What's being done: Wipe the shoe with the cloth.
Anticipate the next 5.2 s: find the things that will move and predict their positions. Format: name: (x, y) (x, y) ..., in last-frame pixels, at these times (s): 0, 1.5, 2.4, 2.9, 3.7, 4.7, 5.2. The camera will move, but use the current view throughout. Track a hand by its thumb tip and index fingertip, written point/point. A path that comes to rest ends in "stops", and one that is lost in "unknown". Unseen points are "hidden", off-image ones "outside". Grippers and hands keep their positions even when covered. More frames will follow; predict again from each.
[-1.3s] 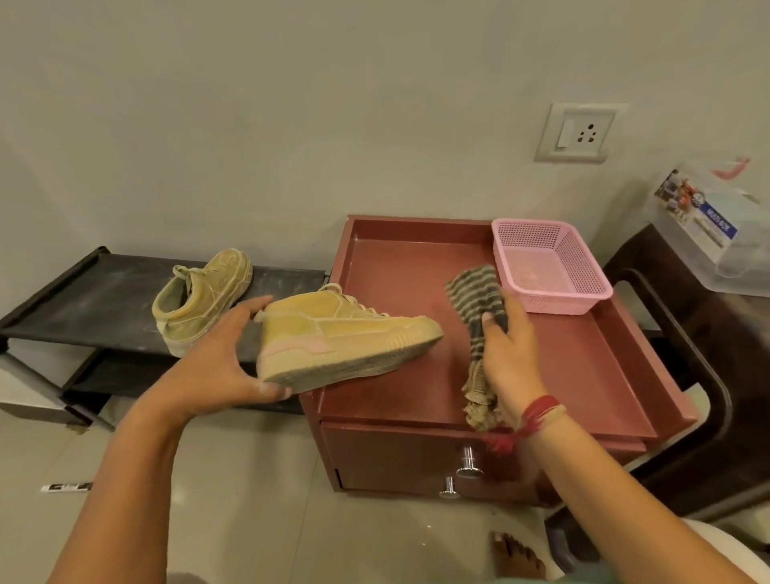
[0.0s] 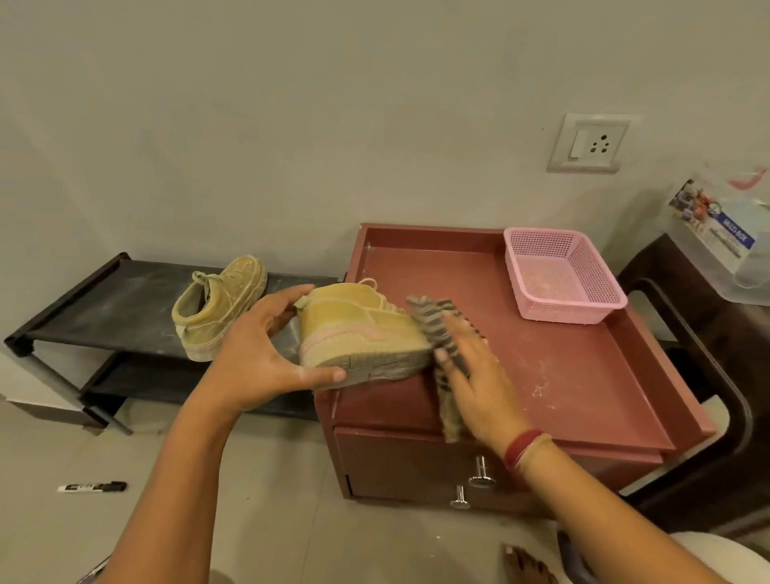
yellow sneaker: (361, 337) (366, 340) (364, 340) (372, 342) (375, 320) (365, 350) (353, 345)
striped cloth: (443, 349) (454, 336) (445, 342) (459, 314) (427, 275) (478, 333) (423, 360)
left hand: (342, 379)/(316, 286) (346, 386)/(324, 299) (342, 392)/(323, 301) (342, 398)/(330, 305) (375, 374)/(339, 257) (303, 390)/(324, 300) (350, 388)/(341, 305)
right hand: (436, 350)/(431, 313) (447, 327)/(440, 317) (441, 331)/(433, 311) (461, 318)/(448, 303) (424, 278)/(426, 229) (491, 309)/(476, 307) (388, 401)/(383, 349)

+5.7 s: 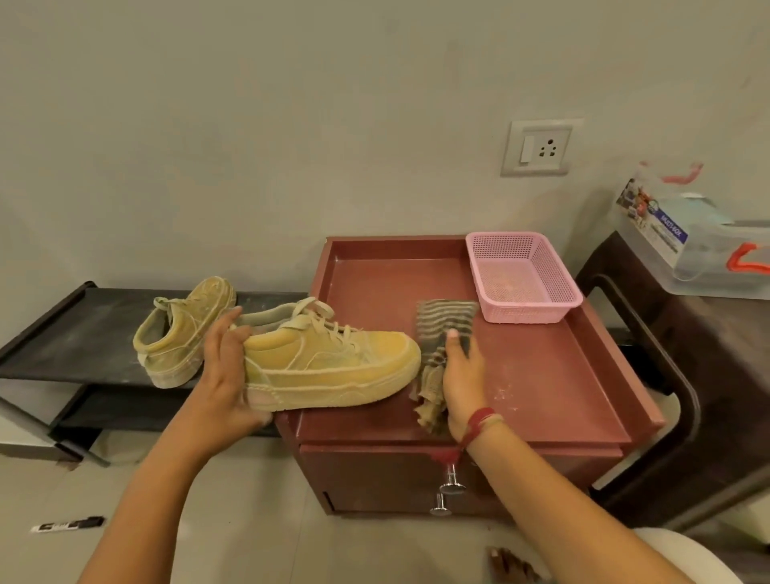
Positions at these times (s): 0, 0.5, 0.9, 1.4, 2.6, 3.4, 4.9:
yellow sneaker: (327, 365) (324, 362) (308, 354) (319, 351) (349, 307) (260, 320) (265, 328)
striped cloth: (439, 352) (399, 342) (378, 338) (417, 338) (393, 328) (381, 362) (407, 362)
left hand: (290, 406)/(269, 331) (288, 402)/(274, 328) (275, 402)/(259, 314) (274, 403)/(255, 313) (331, 379)/(338, 356) (259, 385)/(201, 303) (250, 387)/(241, 332)
right hand: (442, 328)/(438, 322) (391, 331)/(390, 320) (373, 365)/(364, 325) (426, 309)/(411, 312) (380, 328)/(390, 294) (385, 331)/(373, 322) (367, 394)/(349, 357)

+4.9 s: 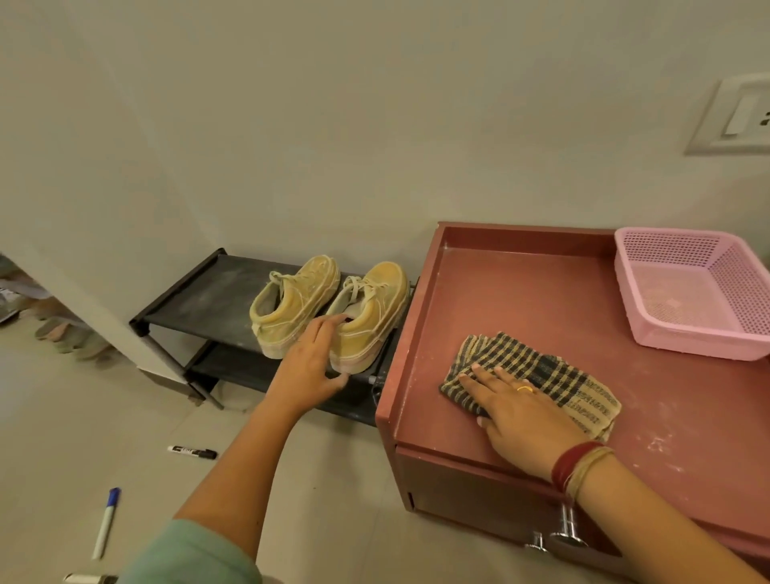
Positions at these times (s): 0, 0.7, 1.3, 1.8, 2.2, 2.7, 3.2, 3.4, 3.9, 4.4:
yellow sneaker: (295, 303) (282, 301) (278, 274) hidden hidden hidden hidden hidden hidden (407, 480)
striped cloth: (529, 379) (522, 381) (547, 382) (726, 358) (521, 315) (485, 362) (515, 353) (497, 364) (481, 370) (530, 368)
left hand: (350, 372)/(347, 315) (282, 363)/(271, 310) (309, 338)/(272, 247) (519, 436)/(521, 291) (525, 432)/(497, 258) (511, 436)/(433, 269) (519, 433)/(444, 256) (512, 443)/(444, 266) (498, 445)/(438, 277) (499, 443)/(466, 313)
right hand: (477, 406)/(458, 360) (468, 397)/(452, 354) (514, 399)/(472, 365) (749, 328)/(757, 276) (542, 373)/(495, 319) (504, 427)/(444, 377) (507, 361)/(488, 297) (492, 379)/(464, 336) (477, 403)/(450, 346) (508, 351)/(488, 299)

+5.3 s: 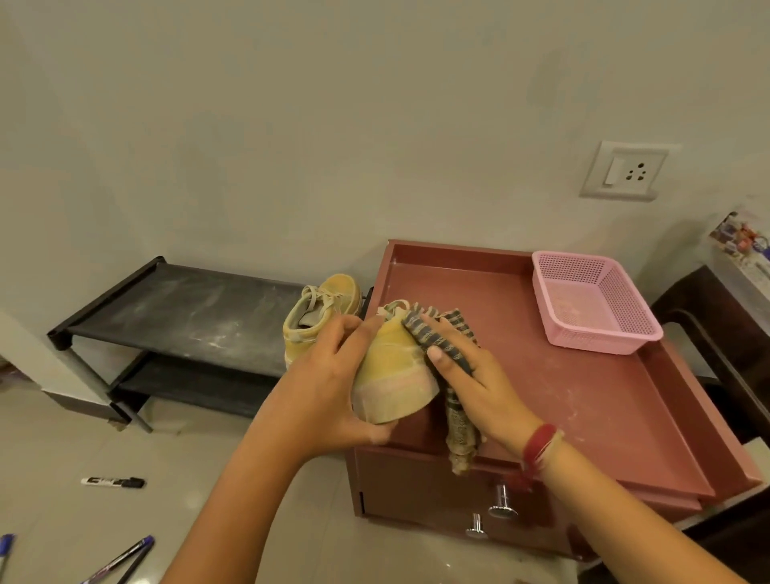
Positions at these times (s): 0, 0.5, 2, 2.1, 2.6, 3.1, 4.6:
yellow sneaker: (395, 364) (350, 355) (380, 354) (379, 347) (388, 357) (385, 357) (398, 351)
striped cloth: (450, 358) (401, 341) (440, 361) (420, 358) (439, 381) (437, 382) (461, 361)
left hand: (397, 428)/(385, 315) (358, 410)/(342, 312) (367, 416)/(368, 319) (368, 417)/(370, 322) (370, 420)/(380, 329) (369, 421)/(379, 331) (387, 415)/(394, 320)
right hand: (428, 346)/(415, 315) (377, 360)/(363, 325) (418, 349)/(407, 318) (386, 385)/(366, 348) (415, 337)/(410, 303) (418, 347)/(401, 315) (441, 376)/(419, 333)

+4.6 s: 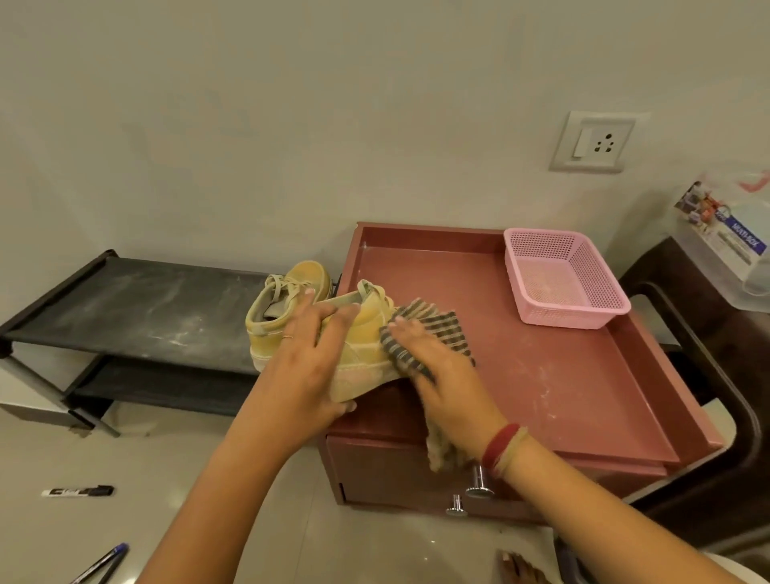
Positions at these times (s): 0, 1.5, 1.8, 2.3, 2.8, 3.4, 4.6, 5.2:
yellow sneaker: (363, 341) (355, 348) (355, 345) (355, 344) (372, 344) (368, 343) (386, 354) (387, 359)
striped cloth: (431, 347) (412, 344) (399, 345) (410, 349) (475, 340) (461, 356) (452, 382) (468, 400)
left hand: (356, 407)/(357, 309) (346, 400)/(353, 317) (346, 397)/(350, 315) (342, 401)/(351, 318) (344, 395)/(348, 302) (344, 393)/(346, 302) (359, 395)/(358, 355) (346, 394)/(345, 369)
right hand: (411, 364)/(385, 320) (392, 362)/(363, 328) (389, 367)/(356, 331) (396, 370)/(364, 328) (441, 350)/(421, 309) (442, 374)/(418, 334) (447, 361)/(426, 328) (464, 367)/(434, 332)

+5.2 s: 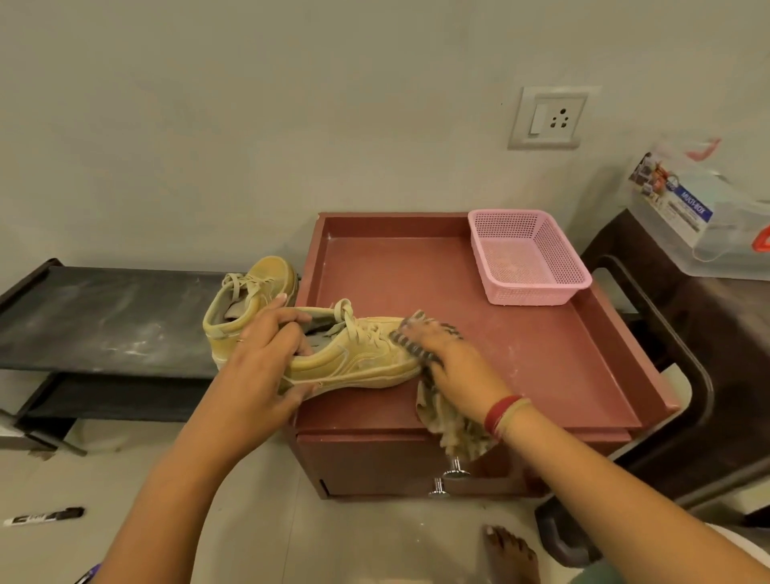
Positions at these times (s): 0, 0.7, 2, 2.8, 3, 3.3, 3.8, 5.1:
striped cloth: (439, 385) (457, 381) (450, 382) (462, 395) (449, 399) (445, 394) (420, 347) (485, 311)
left hand: (312, 391)/(307, 367) (315, 389)/(310, 361) (329, 377)/(307, 368) (330, 375)/(304, 364) (329, 374)/(305, 365) (329, 376)/(309, 368) (330, 375)/(308, 367) (302, 332)/(243, 319)
right hand: (433, 353)/(401, 320) (453, 329)/(441, 314) (433, 340)/(403, 320) (451, 340)/(438, 307) (428, 352)/(428, 319) (420, 349)/(424, 316) (427, 310)/(414, 293) (495, 264)/(483, 255)

